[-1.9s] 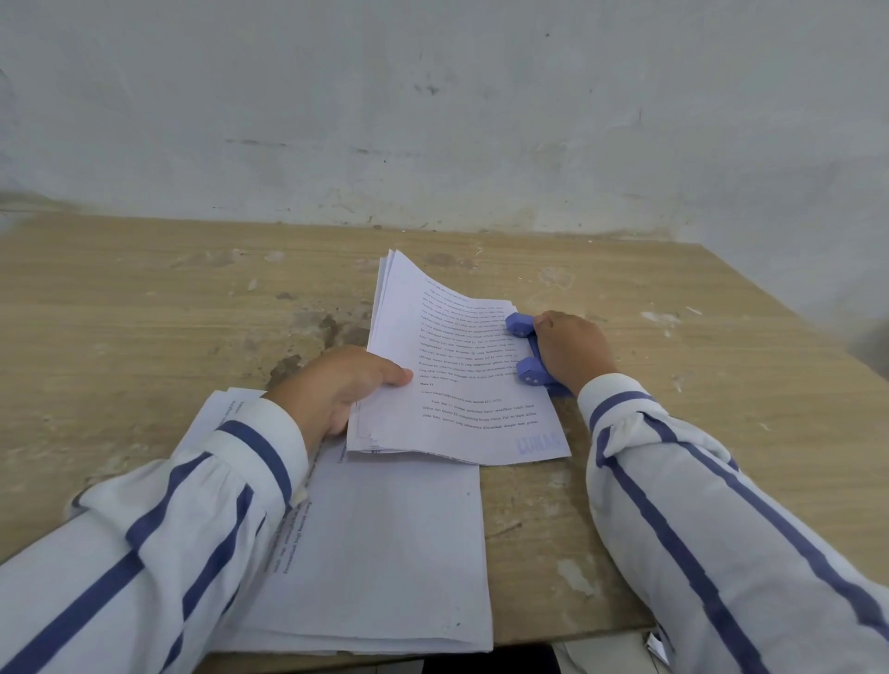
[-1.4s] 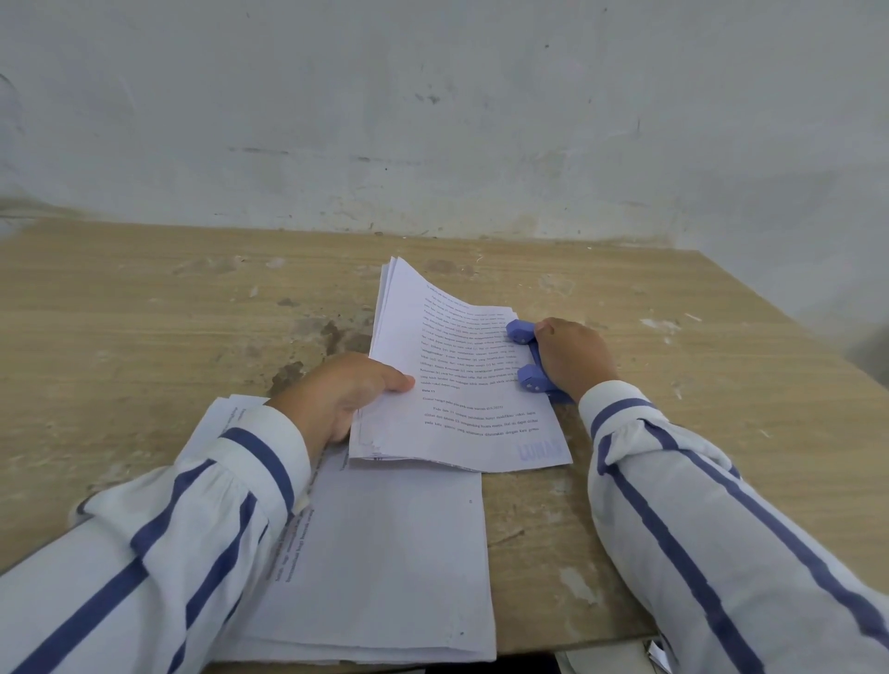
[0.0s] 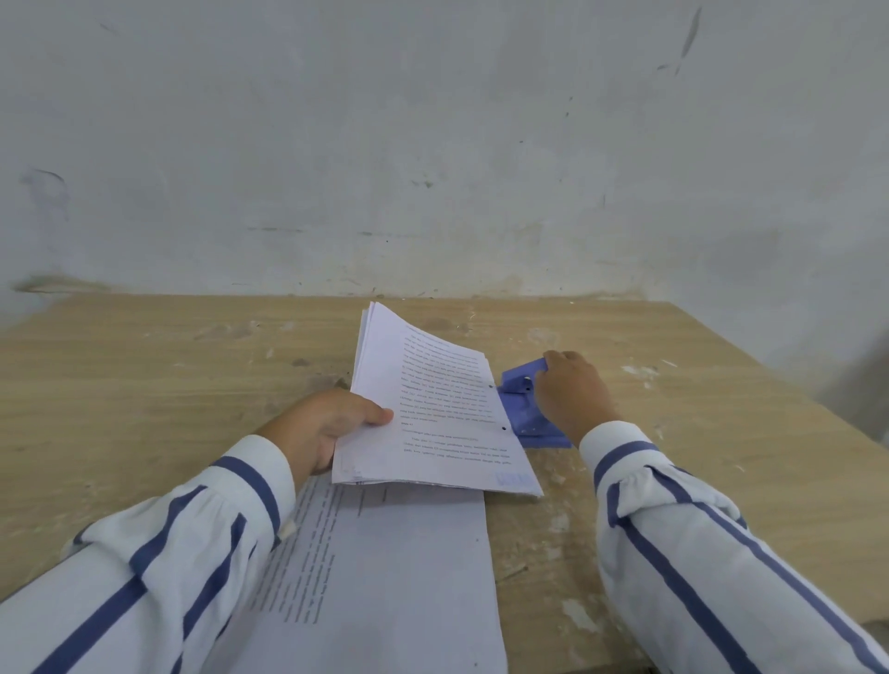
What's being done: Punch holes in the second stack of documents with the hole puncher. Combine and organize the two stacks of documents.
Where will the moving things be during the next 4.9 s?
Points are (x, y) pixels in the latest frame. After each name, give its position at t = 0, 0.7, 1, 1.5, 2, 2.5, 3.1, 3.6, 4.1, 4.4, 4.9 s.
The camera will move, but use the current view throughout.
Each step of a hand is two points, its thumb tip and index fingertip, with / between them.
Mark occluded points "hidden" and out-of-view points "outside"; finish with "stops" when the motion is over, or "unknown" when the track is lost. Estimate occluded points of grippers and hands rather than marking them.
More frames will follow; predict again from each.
stack of printed documents: (428, 410) (390, 380) (390, 392) (384, 522) (351, 555) (338, 567) (338, 565) (335, 567) (340, 416) (326, 333) (317, 339)
left hand: (391, 422)/(392, 421) (347, 406)/(356, 395) (302, 388)/(328, 397) (195, 422)/(216, 460) (223, 451)/(222, 469) (286, 456)/(253, 469) (283, 473)/(271, 473) (284, 486)/(304, 447) (262, 435)/(280, 419) (257, 362)/(261, 345) (268, 407)/(277, 389)
right hand: (547, 373)/(546, 370) (474, 379)/(461, 375) (472, 381)/(461, 381) (425, 435)/(425, 443) (376, 449)/(375, 453) (350, 484)/(357, 453) (351, 484)/(356, 451) (354, 486)/(351, 473) (388, 394)/(393, 372) (381, 345)/(385, 319) (371, 380)/(371, 355)

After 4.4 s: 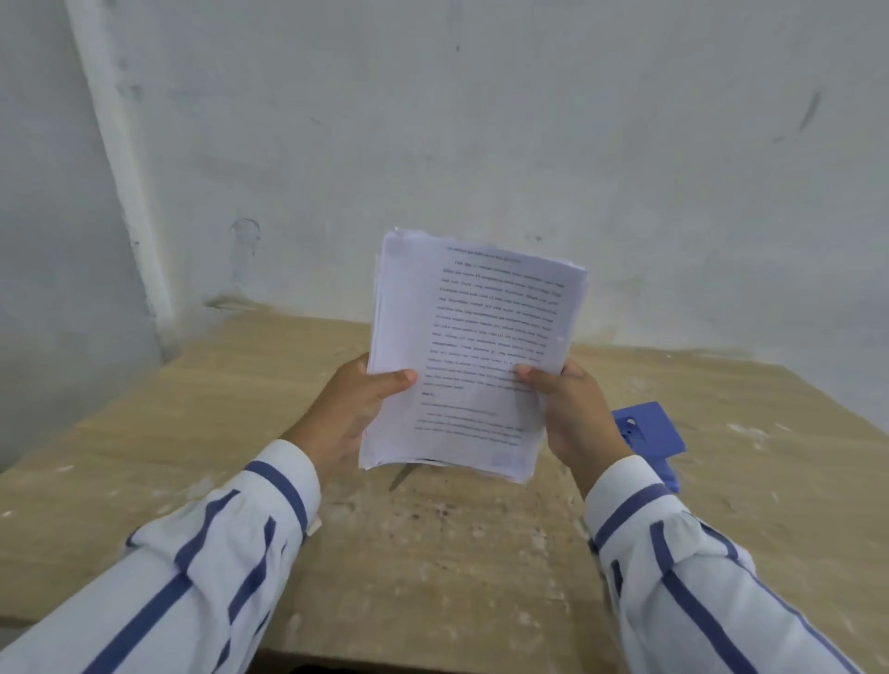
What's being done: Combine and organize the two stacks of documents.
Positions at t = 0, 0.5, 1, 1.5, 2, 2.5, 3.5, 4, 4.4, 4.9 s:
stack of printed documents: (469, 356) (461, 360) (460, 371) (458, 367) (467, 374) (455, 376) (456, 427) (381, 392) (340, 373) (337, 382)
left hand: (415, 372)/(417, 360) (423, 409)/(421, 398) (419, 428)/(417, 413) (419, 431)/(415, 417) (422, 431)/(422, 413) (417, 426)/(421, 411) (404, 436)/(407, 421) (326, 399)/(325, 393) (263, 386)/(269, 376) (268, 395)/(261, 387)
right hand: (513, 370)/(518, 348) (503, 398)/(500, 379) (495, 426)/(493, 413) (496, 438)/(494, 423) (511, 436)/(512, 415) (503, 425)/(501, 409) (496, 445)/(500, 431) (431, 425)/(429, 398) (382, 397)/(381, 369) (372, 403)/(376, 395)

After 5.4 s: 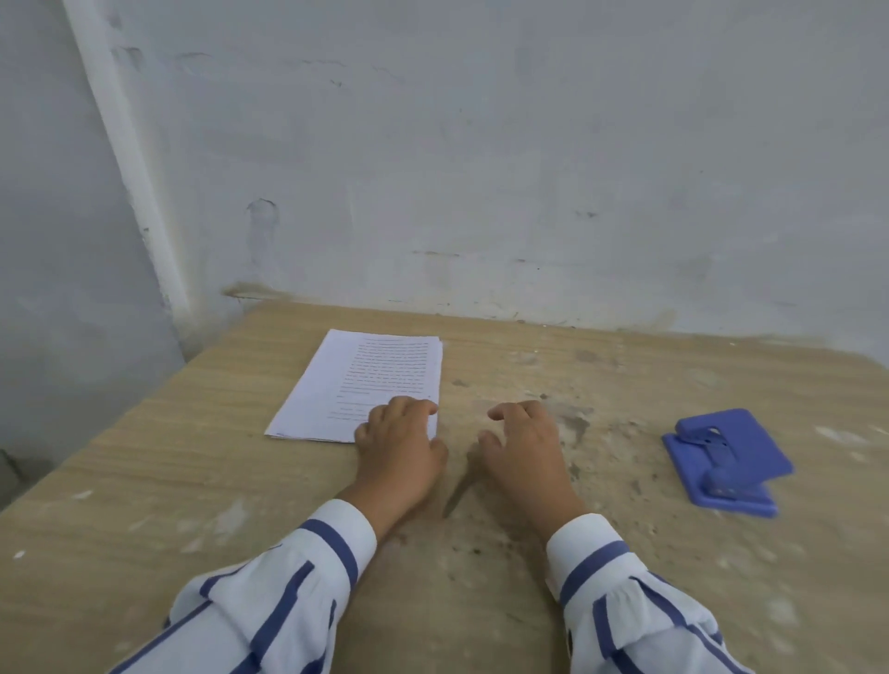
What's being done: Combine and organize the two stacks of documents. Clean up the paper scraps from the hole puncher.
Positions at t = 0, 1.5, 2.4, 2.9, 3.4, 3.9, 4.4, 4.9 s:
blue hole puncher: (726, 459) (719, 449) (765, 447) (739, 441) (756, 438) (725, 444) (740, 455) (740, 455)
small white paper scraps: hidden hidden (830, 536) (830, 536) (830, 536) (830, 536) (830, 536) (807, 564)
left hand: (438, 431)/(434, 401) (678, 489)/(670, 471) (690, 461)/(717, 453) (672, 491)/(698, 479) (736, 514)/(739, 492) (669, 477)/(681, 461) (669, 495)/(693, 480) (670, 501)/(691, 478)
right hand: (487, 429)/(489, 410) (724, 485)/(712, 466) (777, 476)/(774, 450) (746, 475)/(740, 449) (764, 472)/(758, 446) (727, 481)/(715, 451) (760, 513)/(720, 490) (739, 540)/(705, 534)

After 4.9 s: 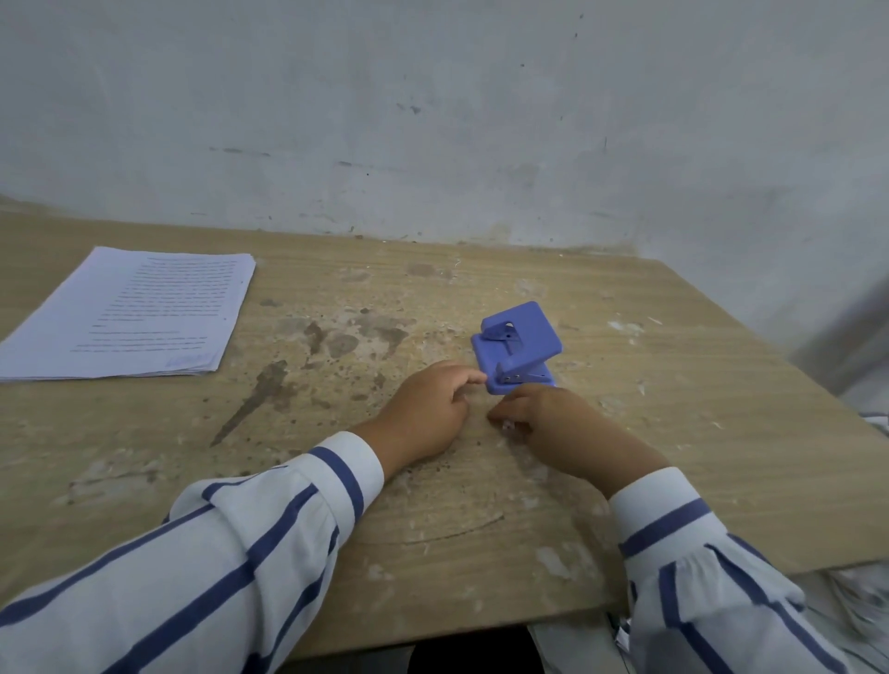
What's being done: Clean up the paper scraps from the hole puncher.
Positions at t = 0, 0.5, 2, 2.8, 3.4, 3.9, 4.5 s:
small white paper scraps: (507, 425) hidden (454, 413) stops
left hand: (462, 395)/(484, 373) (465, 385)/(480, 379) (460, 410)/(478, 404) (471, 402)/(488, 406) (475, 402)/(496, 405) (470, 402)/(488, 406) (470, 400)/(495, 404)
right hand: (515, 421)/(491, 420) (514, 420)/(503, 417) (529, 400)/(524, 416) (527, 403)/(538, 416) (487, 399)/(495, 414) (528, 401)/(522, 410) (494, 396)/(503, 407)

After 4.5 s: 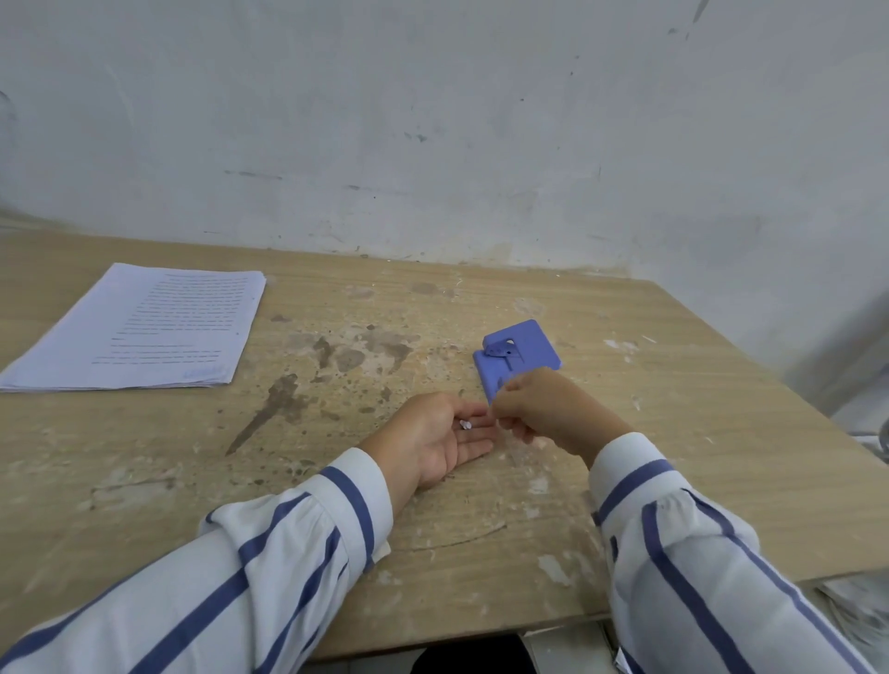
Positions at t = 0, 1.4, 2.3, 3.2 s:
small white paper scraps: (465, 425) (421, 425) hidden hidden
left hand: (473, 413)/(497, 417) (435, 414)/(457, 411) outside outside
right hand: (496, 410)/(504, 420) (440, 415)/(431, 407) outside outside

